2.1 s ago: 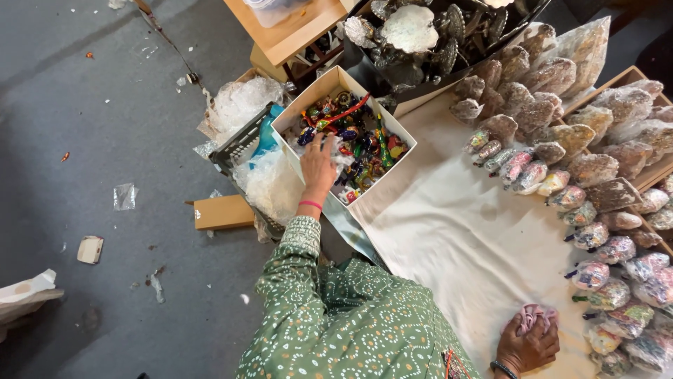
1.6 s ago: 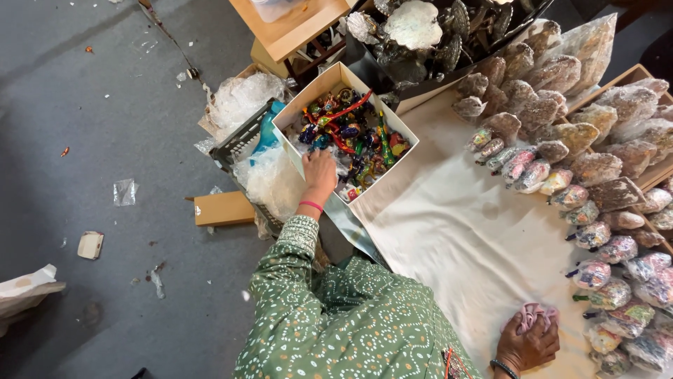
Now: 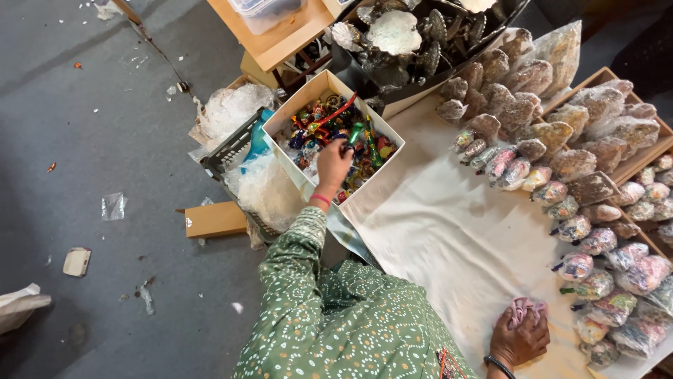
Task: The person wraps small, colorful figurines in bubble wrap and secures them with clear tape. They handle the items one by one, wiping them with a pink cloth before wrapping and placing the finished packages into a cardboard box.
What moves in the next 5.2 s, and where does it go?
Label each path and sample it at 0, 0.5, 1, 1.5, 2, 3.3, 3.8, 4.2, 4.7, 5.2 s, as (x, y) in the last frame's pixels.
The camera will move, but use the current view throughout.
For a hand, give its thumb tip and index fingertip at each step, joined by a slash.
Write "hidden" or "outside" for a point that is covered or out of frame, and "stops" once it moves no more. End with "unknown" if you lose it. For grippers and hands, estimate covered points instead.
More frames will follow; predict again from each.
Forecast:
pink cloth: (526, 311) (531, 310) (532, 310) (528, 312) (527, 320) (467, 241) (483, 253) (494, 255) (510, 274) (513, 282)
small blue, green and gold figurine: hidden hidden hidden hidden (368, 179) (454, 238) (463, 241) (470, 241) (495, 253) (500, 259)
left hand: (352, 150)/(347, 142) (347, 170)/(348, 168) (352, 182)/(351, 179) (354, 181)/(352, 173) (371, 188)/(368, 172) (458, 244)/(462, 236) (465, 245)/(472, 236) (469, 249)/(478, 238) (494, 252)/(493, 254) (496, 242)/(495, 254)
right hand: (509, 310)/(525, 313) (512, 310)/(529, 312) (513, 311)/(531, 312) (513, 313)/(531, 314) (513, 317)/(530, 320) (478, 223)/(480, 231) (472, 264)/(479, 252) (503, 258)/(509, 252) (513, 262)/(517, 262) (516, 279)/(535, 273)

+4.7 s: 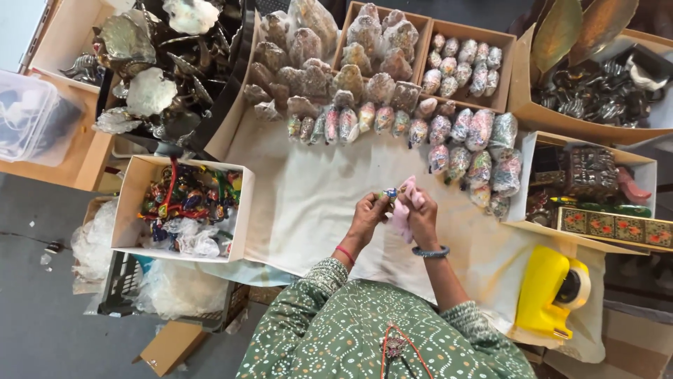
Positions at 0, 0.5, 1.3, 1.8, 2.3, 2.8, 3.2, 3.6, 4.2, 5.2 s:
pink cloth: (406, 205) (408, 211) (412, 225) (389, 209) (386, 224) (397, 211) (413, 204) (408, 210) (424, 214) (423, 218)
small blue, green and gold figurine: (388, 196) (393, 198) (376, 198) (377, 198) (377, 198) (384, 199) (397, 202) (395, 199) (404, 196) (409, 206)
left hand: (386, 197)/(388, 198) (380, 189)/(389, 197) (368, 190)/(378, 193) (382, 202)/(392, 211) (371, 191)/(388, 193) (376, 185)/(399, 195) (379, 191)/(403, 214) (387, 195)/(400, 203) (398, 202)/(405, 190) (404, 216)/(402, 190)
right hand: (401, 195)/(403, 192) (408, 207)/(417, 192) (404, 223)/(406, 214) (387, 193)/(390, 190) (390, 226)/(391, 209) (385, 212)/(402, 190) (396, 208)/(407, 196) (398, 214)/(410, 189) (420, 206)/(423, 203) (415, 212)/(423, 194)

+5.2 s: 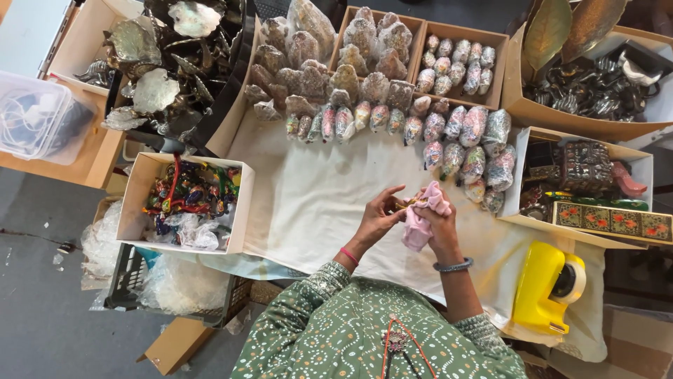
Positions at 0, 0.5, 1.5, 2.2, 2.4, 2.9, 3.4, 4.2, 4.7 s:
pink cloth: (425, 214) (429, 220) (406, 212) (406, 207) (411, 206) (401, 209) (407, 209) (419, 211) (389, 208)
small blue, green and gold figurine: (411, 202) (407, 211) (389, 217) (387, 206) (389, 207) (395, 188) (394, 193) (390, 203) (380, 209)
left hand: (406, 212)/(404, 186) (406, 206)/(408, 202) (395, 190)/(399, 212) (383, 179)/(394, 212) (387, 183)/(397, 217) (384, 184)/(402, 184) (390, 190)/(385, 183) (386, 211)/(380, 192) (380, 212)/(376, 204)
right hand: (416, 208)/(425, 189) (425, 213)/(436, 193) (407, 207)/(407, 179) (404, 197)/(407, 180) (417, 196)/(418, 186) (396, 210)/(405, 188) (398, 210)/(406, 193) (417, 199)/(432, 193) (392, 211)/(390, 196)

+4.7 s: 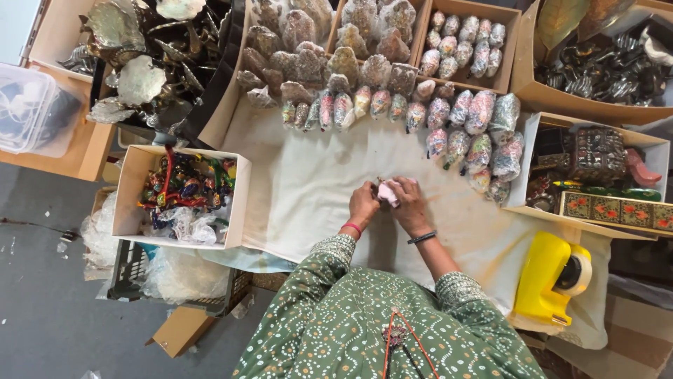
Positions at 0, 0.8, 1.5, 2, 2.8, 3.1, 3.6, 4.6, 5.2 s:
right hand: (391, 197)/(388, 181) (395, 197)/(393, 182) (392, 190)/(389, 177) (384, 175)/(388, 170) (390, 179)/(391, 173) (384, 179)/(387, 172) (389, 188)/(388, 174) (394, 196)/(393, 176) (397, 191)/(398, 182)

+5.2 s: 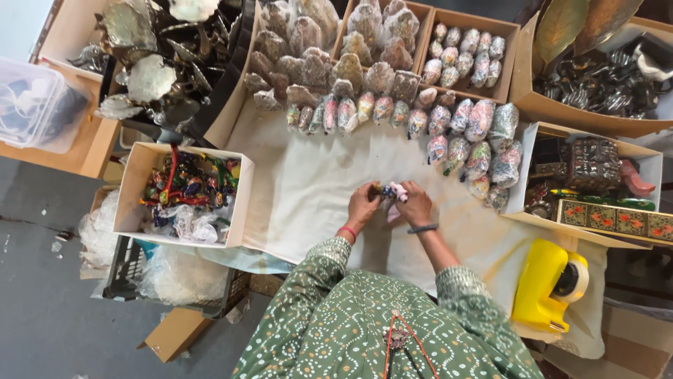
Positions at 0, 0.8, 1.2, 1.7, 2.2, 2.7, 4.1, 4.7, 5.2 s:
pink cloth: (396, 198) (400, 205) (387, 192) (389, 201) (390, 213) (392, 193) (393, 211) (400, 196) (398, 203)
small blue, green and gold figurine: (385, 191) (381, 183) (370, 187) (384, 187) (386, 193) (381, 196) (388, 191) (384, 188) hidden
left hand: (384, 198)/(383, 185) (380, 188)/(380, 175) (375, 194)/(371, 177) (377, 203)/(379, 173) (378, 205)/(383, 181) (381, 202)/(383, 182) (385, 202)/(386, 180) (383, 193)/(392, 178) (382, 197)/(392, 177)
right hand: (397, 196)/(399, 188) (401, 202)/(414, 191) (393, 196)/(388, 181) (396, 203)/(390, 186) (398, 212)/(394, 198) (394, 185)/(395, 176) (396, 217)/(394, 205) (403, 191)/(404, 189) (395, 197)/(396, 193)

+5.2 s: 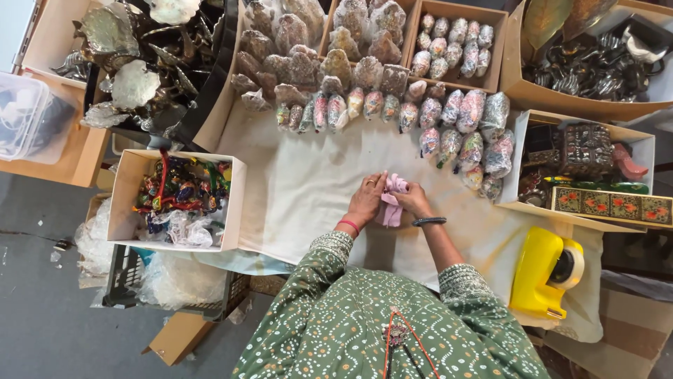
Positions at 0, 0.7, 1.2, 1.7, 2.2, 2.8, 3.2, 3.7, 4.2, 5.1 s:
pink cloth: (393, 198) (391, 192) (418, 218) (416, 180) (390, 169) (399, 207) (399, 182) (408, 193) (394, 184) (391, 203)
small blue, green and gold figurine: hidden hidden (391, 193) (388, 183) (386, 185) (380, 177) (386, 185) (387, 182) (380, 184) (386, 182)
left hand: (377, 193)/(386, 172) (375, 199)/(389, 171) (395, 201)/(395, 163) (398, 200)/(375, 166) (393, 202)/(380, 170) (378, 186)/(377, 171) (383, 186)/(387, 182) (382, 186)/(385, 181) (377, 188)/(382, 178) (377, 186)/(380, 178)
right hand: (390, 192)/(391, 188) (392, 191)/(392, 184) (404, 229)/(417, 207) (413, 184)/(420, 174) (390, 173)/(394, 169) (400, 213)/(401, 201) (394, 187)/(399, 169) (406, 193)/(411, 182) (389, 181)/(394, 175) (390, 203)/(396, 192)

